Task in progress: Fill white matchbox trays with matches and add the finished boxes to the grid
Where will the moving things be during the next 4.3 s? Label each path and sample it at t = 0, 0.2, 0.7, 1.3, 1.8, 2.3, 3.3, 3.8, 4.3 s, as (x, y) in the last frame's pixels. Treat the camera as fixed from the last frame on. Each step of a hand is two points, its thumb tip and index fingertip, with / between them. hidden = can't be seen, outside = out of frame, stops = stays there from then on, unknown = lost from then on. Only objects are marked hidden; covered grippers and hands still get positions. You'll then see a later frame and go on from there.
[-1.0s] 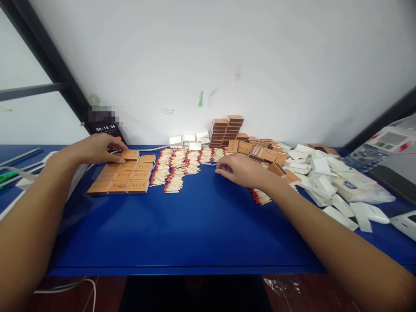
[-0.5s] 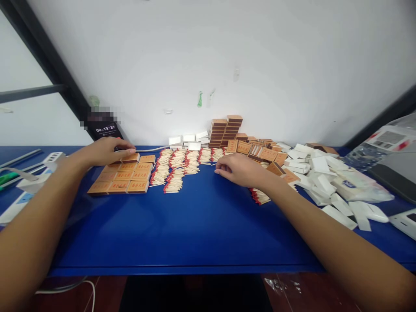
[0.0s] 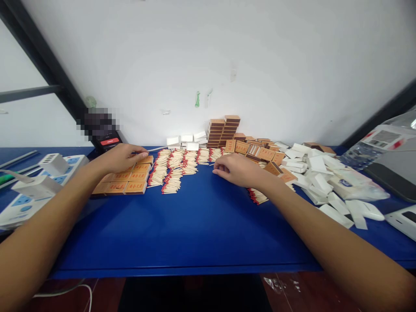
white matchbox tray: (173, 141) (173, 141) (173, 141) (173, 138) (172, 140) (165, 136) (200, 203) stops
left hand: (148, 155)/(149, 156) (152, 156)/(154, 159) (152, 155)/(154, 158) (180, 145)/(178, 137) (176, 147)/(176, 138) (175, 141)/(176, 131) (195, 210)/(204, 193) (196, 207)/(199, 197) (196, 205)/(199, 196)
right hand: (216, 171)/(219, 175) (215, 171)/(219, 175) (216, 171)/(219, 175) (215, 171)/(218, 174) (215, 170)/(218, 173) (215, 170)/(218, 173) (226, 159)/(228, 164) (227, 163)/(228, 167) (218, 166)/(217, 166)

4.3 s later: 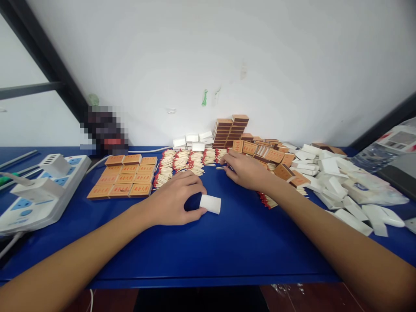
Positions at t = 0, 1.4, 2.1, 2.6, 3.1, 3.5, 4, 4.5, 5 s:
white matchbox tray: (211, 204) (204, 184) (201, 181) (210, 192) (209, 192) (208, 191) (208, 191) stops
small bunch of red-tipped matches: (222, 167) (211, 173) (204, 182) hidden hidden hidden hidden hidden hidden
small bunch of red-tipped matches: hidden hidden hidden (230, 167) (229, 172) (230, 170) (228, 171) (205, 191) (205, 193)
left hand: (205, 209)/(207, 199) (201, 191)/(196, 182) (202, 186)/(196, 179) (206, 199)/(204, 190) (205, 199)/(202, 190) (205, 198)/(202, 189) (205, 199)/(202, 189) (203, 196)/(200, 186) (202, 196)/(200, 187)
right hand: (225, 167)/(223, 167) (211, 165)/(212, 170) (208, 180)/(205, 182) (230, 162)/(234, 167) (234, 172)/(237, 179) (234, 173)/(238, 179) (230, 171)/(234, 176) (215, 187)/(215, 193) (210, 189)/(211, 192)

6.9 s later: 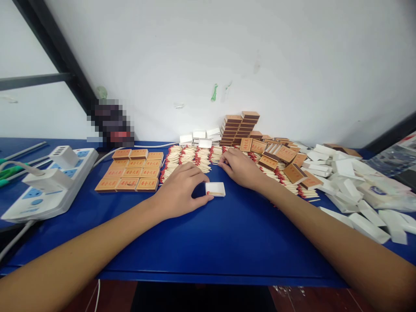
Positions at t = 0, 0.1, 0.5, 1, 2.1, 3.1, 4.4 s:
small bunch of red-tipped matches: hidden hidden (218, 164) (210, 181) hidden hidden hidden
small bunch of red-tipped matches: hidden hidden hidden hidden (216, 161) (209, 183) hidden
left hand: (213, 196)/(209, 186) (213, 195)/(210, 186) (212, 193)/(207, 184) (208, 189)/(204, 179) (210, 191)/(206, 181) stops
right hand: (220, 162)/(222, 166) (220, 161)/(222, 164) (222, 162)/(222, 165) (216, 178)/(216, 182) (220, 162)/(218, 164) (214, 178)/(217, 181) (219, 163)/(219, 165)

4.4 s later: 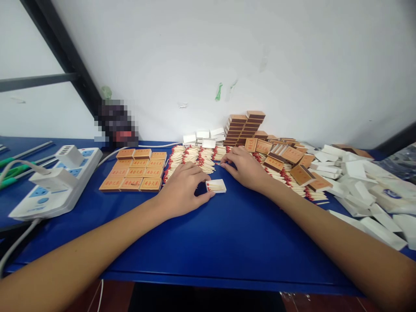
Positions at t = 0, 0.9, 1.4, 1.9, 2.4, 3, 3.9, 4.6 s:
small bunch of red-tipped matches: hidden hidden (232, 160) (232, 159) (222, 173) (215, 185) hidden hidden
right hand: (223, 164)/(222, 166) (229, 165)/(230, 169) (236, 161)/(238, 165) (237, 160)/(239, 165) (230, 172)/(230, 175) (223, 175)/(224, 179) (237, 158)/(239, 162) (227, 170)/(229, 173)

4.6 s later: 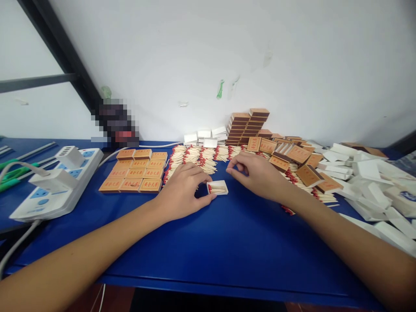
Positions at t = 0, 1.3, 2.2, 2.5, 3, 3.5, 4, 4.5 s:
small bunch of red-tipped matches: hidden hidden (236, 160) (235, 159) (233, 167) (238, 175) (237, 177) (236, 179)
right hand: (229, 170)/(231, 173) (223, 182)/(225, 186) (242, 160)/(241, 163) (240, 160)/(240, 164) (239, 162)/(241, 166) (238, 179)/(239, 174) (243, 170)/(245, 175) (241, 177)/(244, 180)

